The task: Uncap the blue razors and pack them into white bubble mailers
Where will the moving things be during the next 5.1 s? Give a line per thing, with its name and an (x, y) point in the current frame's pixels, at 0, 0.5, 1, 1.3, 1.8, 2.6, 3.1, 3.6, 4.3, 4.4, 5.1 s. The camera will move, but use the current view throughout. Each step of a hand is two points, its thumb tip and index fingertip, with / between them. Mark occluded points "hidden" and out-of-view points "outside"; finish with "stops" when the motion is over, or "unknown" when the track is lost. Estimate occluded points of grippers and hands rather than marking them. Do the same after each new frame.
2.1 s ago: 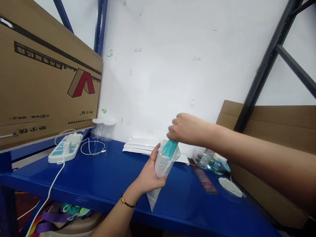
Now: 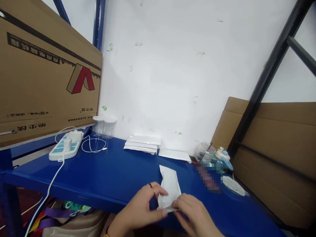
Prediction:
white bubble mailer: (169, 188) (170, 189) (171, 189) (170, 186) (169, 188) (187, 156) (174, 154) stops
white bubble mailer: (144, 140) (144, 140) (144, 140) (144, 140) (144, 140) (144, 140) (144, 140) (144, 139) (150, 162) (151, 160) (160, 157)
left hand: (161, 209)/(166, 194) (169, 220)/(168, 214) (163, 208)/(163, 210) (160, 205)/(163, 200) (162, 225)/(168, 212) (152, 188)/(151, 169) (152, 192)/(155, 175) unknown
right hand: (180, 210)/(174, 212) (182, 223)/(176, 210) (184, 212)/(183, 215) (171, 222)/(170, 204) (173, 217)/(169, 204) (203, 156)/(202, 154) (187, 152)/(188, 153) (161, 143)/(159, 143) (172, 174)/(166, 167) (170, 174)/(169, 162) (169, 177)/(169, 159)

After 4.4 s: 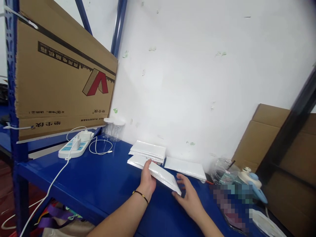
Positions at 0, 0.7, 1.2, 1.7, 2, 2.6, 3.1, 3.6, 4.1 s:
white bubble mailer: (156, 172) (166, 169) (165, 171) (153, 156) (161, 150) (159, 153) (125, 167) stops
bunch of blue razors: hidden (189, 192) (184, 190) (180, 190) (177, 192) (183, 198) (183, 201) stops
left hand: (152, 160)/(152, 160) (166, 155)/(162, 152) (163, 157)/(162, 156) (156, 144)/(152, 142) (168, 144)/(163, 138) (162, 166)/(165, 151) (161, 176)/(162, 167) (170, 189)/(169, 188) (170, 183)/(169, 182)
right hand: (177, 193)/(176, 176) (176, 197)/(177, 173) (177, 192)/(175, 174) (176, 193)/(174, 185) (174, 196)/(171, 185) (183, 189)/(181, 179) (191, 185)/(185, 181) (187, 192)/(186, 192) (182, 190)/(182, 192)

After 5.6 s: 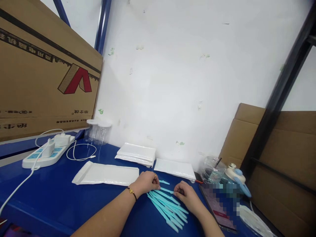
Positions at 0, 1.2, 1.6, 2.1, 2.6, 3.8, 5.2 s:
left hand: (158, 188)/(158, 187) (154, 182)/(154, 181) (161, 195)/(159, 193) (158, 186)/(157, 183) (158, 195)/(156, 192) (154, 186)/(153, 185) (161, 208)/(160, 203)
right hand: (176, 192)/(176, 195) (180, 191)/(181, 193) (181, 203)/(181, 201) (181, 200)/(182, 201) (179, 200)/(180, 200) (179, 196)/(180, 197) (176, 214)/(178, 211)

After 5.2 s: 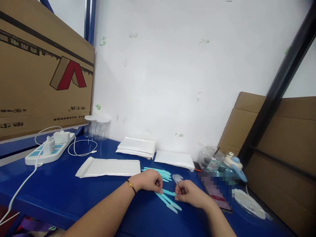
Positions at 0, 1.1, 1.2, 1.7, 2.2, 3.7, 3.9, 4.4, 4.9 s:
blue razor: hidden (163, 199) (163, 199) (167, 194) (160, 189) (164, 209) (160, 207) stops
clear razor cap: hidden (173, 209) (173, 209) (175, 197) (182, 187) hidden hidden hidden hidden
clear razor cap: hidden hidden hidden hidden hidden (186, 189) (186, 189) (180, 196) (175, 193)
left hand: (162, 196)/(160, 191) (157, 178)/(156, 177) (159, 187)/(159, 180) (158, 191)/(160, 192) (152, 187)/(153, 190) (158, 203)/(159, 199) (155, 186)/(158, 183) (154, 187)/(155, 188) (156, 185)/(155, 186)
right hand: (176, 200)/(177, 197) (181, 184)/(181, 184) (179, 185)/(180, 185) (176, 199)/(177, 200) (185, 186)/(183, 188) (179, 207)/(176, 207) (190, 190)/(183, 189) (185, 197)/(185, 199) (179, 194)/(179, 194)

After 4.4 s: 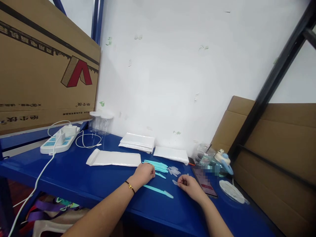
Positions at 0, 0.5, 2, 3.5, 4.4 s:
clear razor cap: (175, 182) (171, 179) (167, 184) (167, 184) hidden
left hand: (154, 174)/(154, 176) (155, 174)/(154, 174) (154, 163)/(154, 166) (157, 167)/(156, 169) (154, 165)/(153, 165)
right hand: (179, 184)/(179, 185) (174, 181)/(175, 181) (180, 165)/(182, 167) (169, 168)/(168, 171) (171, 168)/(171, 170)

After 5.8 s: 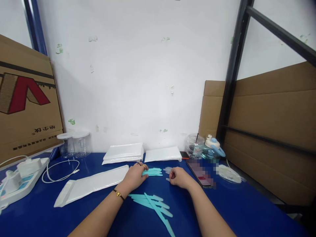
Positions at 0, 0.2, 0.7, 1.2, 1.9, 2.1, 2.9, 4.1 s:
blue razor: (153, 174) (152, 174) (152, 174) (154, 183) (152, 186) stops
left hand: (147, 177)/(148, 173) (146, 175)/(145, 174) (146, 175)/(145, 175) (150, 183)/(149, 182) (146, 179)/(145, 180) (145, 176)/(145, 178) (148, 178)/(146, 180) (145, 173)/(144, 174)
right hand: (173, 183)/(171, 181) (172, 183)/(170, 181) (165, 175)/(165, 176) (163, 181)/(162, 182) (171, 174)/(170, 173) (171, 172)/(169, 173) (164, 177)/(163, 177) (168, 175)/(166, 176)

